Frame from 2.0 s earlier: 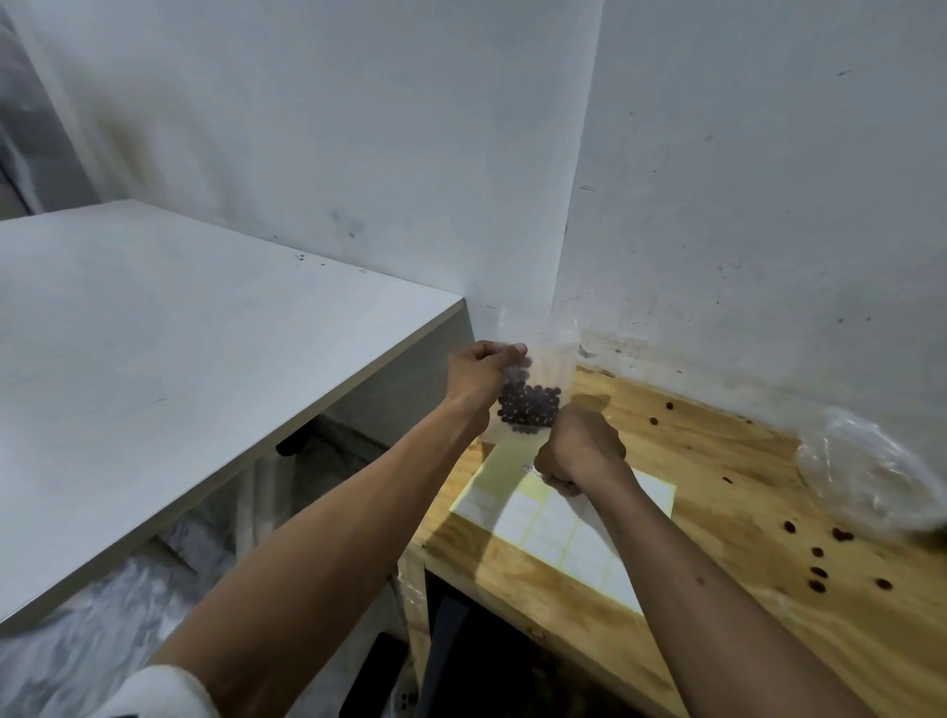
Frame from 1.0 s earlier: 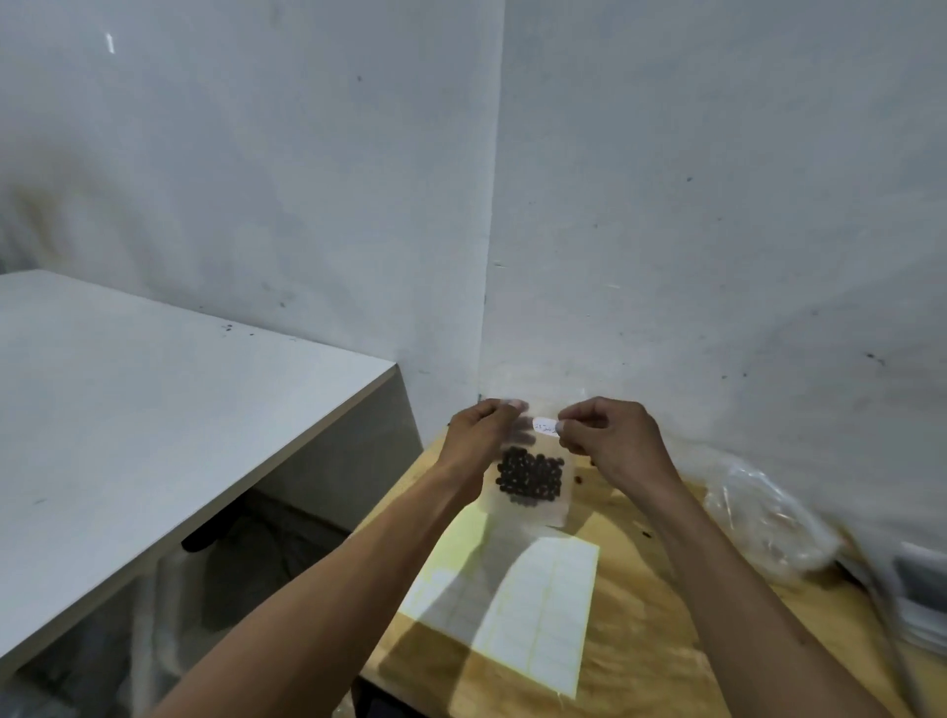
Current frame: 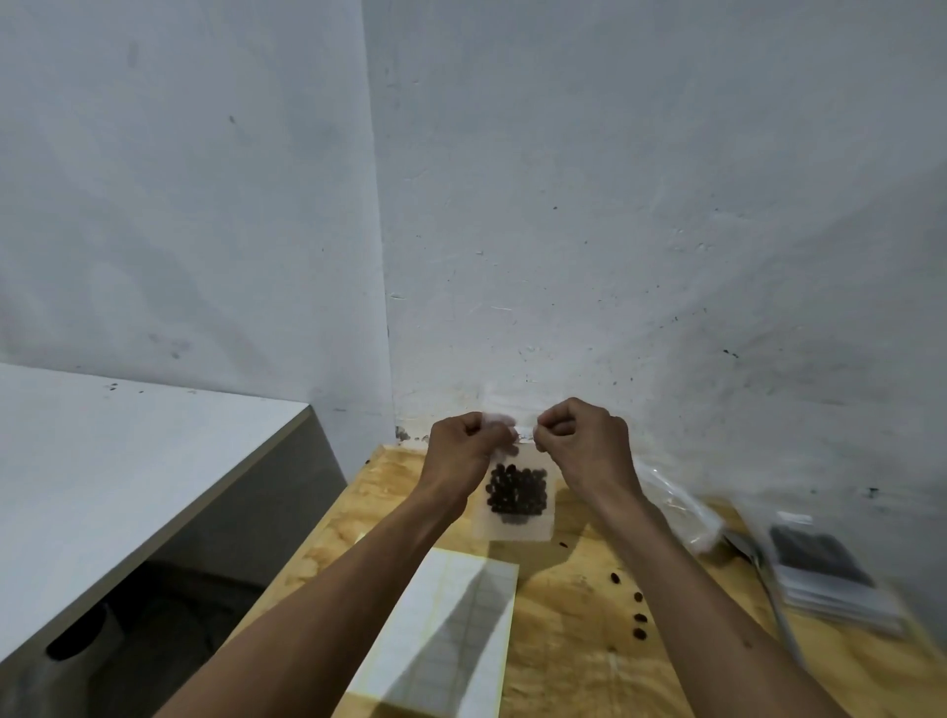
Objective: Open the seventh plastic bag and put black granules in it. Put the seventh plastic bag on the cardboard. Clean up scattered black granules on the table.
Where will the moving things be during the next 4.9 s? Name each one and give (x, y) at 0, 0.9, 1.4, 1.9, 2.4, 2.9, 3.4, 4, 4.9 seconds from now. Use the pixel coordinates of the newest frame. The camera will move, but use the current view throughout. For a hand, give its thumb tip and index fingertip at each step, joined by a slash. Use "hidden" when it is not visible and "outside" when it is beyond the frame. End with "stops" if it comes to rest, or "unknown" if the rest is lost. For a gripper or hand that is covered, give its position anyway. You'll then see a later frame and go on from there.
small clear bag of black granules: (518, 478) (529, 480) (676, 451) (836, 519) (824, 540) (814, 546) stops
small white label sticker: (524, 434) (533, 437) (673, 423) (819, 488) (809, 513) (806, 515) stops
left hand: (511, 434)/(514, 428) (518, 436)/(520, 426) (666, 482)/(646, 464) (838, 584)/(801, 533) (837, 594)/(808, 561) (758, 474)/(722, 431) (474, 489)/(449, 471) stops
right hand: (539, 428)/(542, 424) (549, 435)/(543, 445) (693, 478)/(721, 456) (878, 532)/(893, 525) (853, 552)/(858, 572) (818, 485)/(837, 477) (576, 464)/(560, 447) (506, 481)/(506, 487) (507, 488)/(506, 503)

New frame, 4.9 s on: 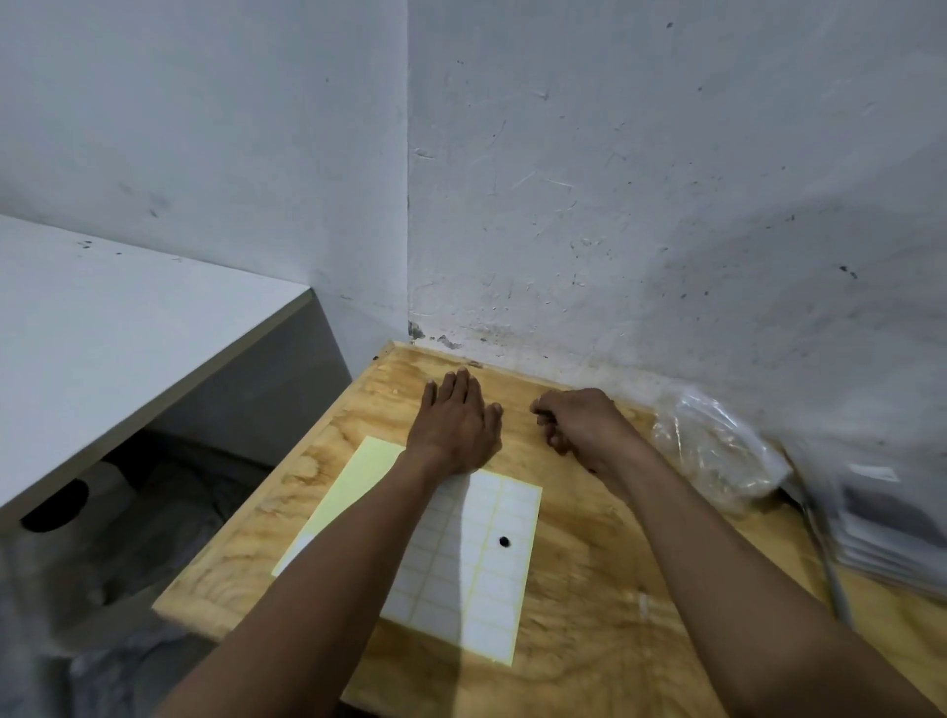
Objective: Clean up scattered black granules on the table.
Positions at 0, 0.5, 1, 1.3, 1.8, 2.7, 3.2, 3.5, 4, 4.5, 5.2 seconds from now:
loose black granules: (721, 568) (721, 568) (721, 568) (721, 568) (721, 568) (721, 568) (721, 568) (721, 568) (721, 568) (721, 568) (779, 563)
left hand: (493, 406)/(469, 377) (493, 406)/(468, 378) (503, 411)/(479, 385) (564, 421)/(536, 378) (606, 452)/(577, 408) stops
right hand: (534, 404)/(532, 421) (503, 545)/(502, 513) (597, 484)/(600, 503) (674, 495)/(680, 499) (695, 496)/(694, 514) (725, 506)/(698, 528) (668, 545)/(675, 565) (743, 531)/(719, 544) (673, 673)/(673, 636) (766, 543)/(751, 567) (752, 504)/(750, 520)

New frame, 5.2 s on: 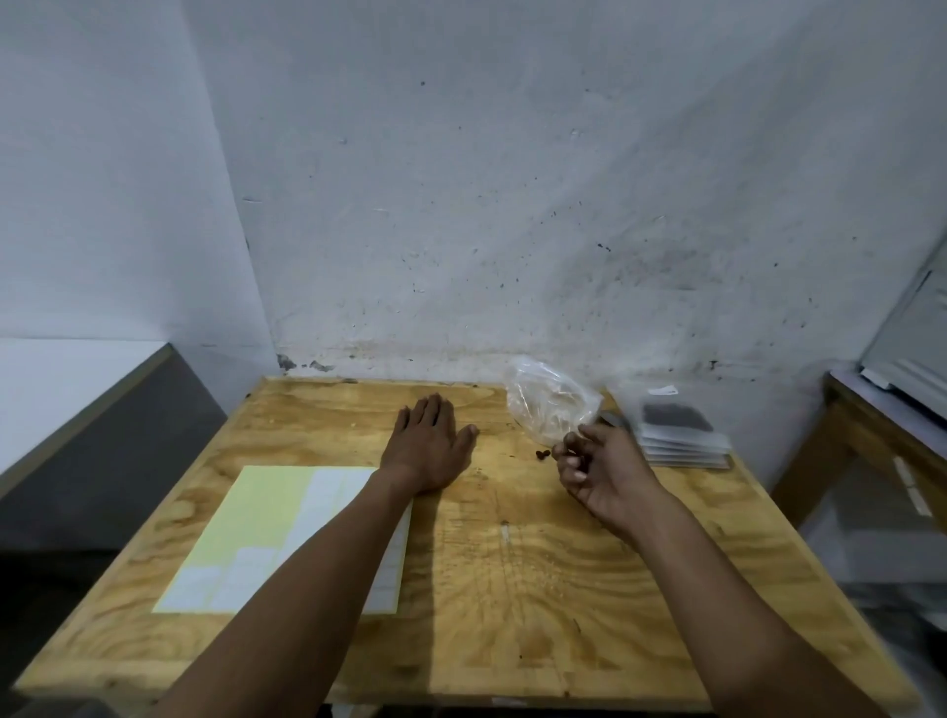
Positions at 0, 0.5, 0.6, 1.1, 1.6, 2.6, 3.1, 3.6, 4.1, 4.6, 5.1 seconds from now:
crumpled clear plastic bag: (550, 398) (550, 398) (550, 398) (550, 398) (550, 398) (550, 398) (550, 398) (477, 379) (501, 386) (718, 403) outside
left hand: (469, 426)/(444, 397) (469, 426)/(445, 399) (470, 426)/(444, 398) (469, 425)/(444, 397) (532, 420)/(548, 341) (553, 480)/(550, 435) (554, 482)/(551, 439) (524, 433)/(511, 387) (505, 404)/(486, 361) (724, 419)/(705, 353) outside
right hand: (575, 433)/(571, 443) (530, 443)/(534, 452) (555, 422)/(549, 442) (530, 455)/(537, 456) (595, 408)/(586, 420) (603, 417)/(595, 427) (572, 394)/(571, 407) (560, 424)/(577, 436) (594, 461)/(593, 459) (757, 498)/(760, 500) outside

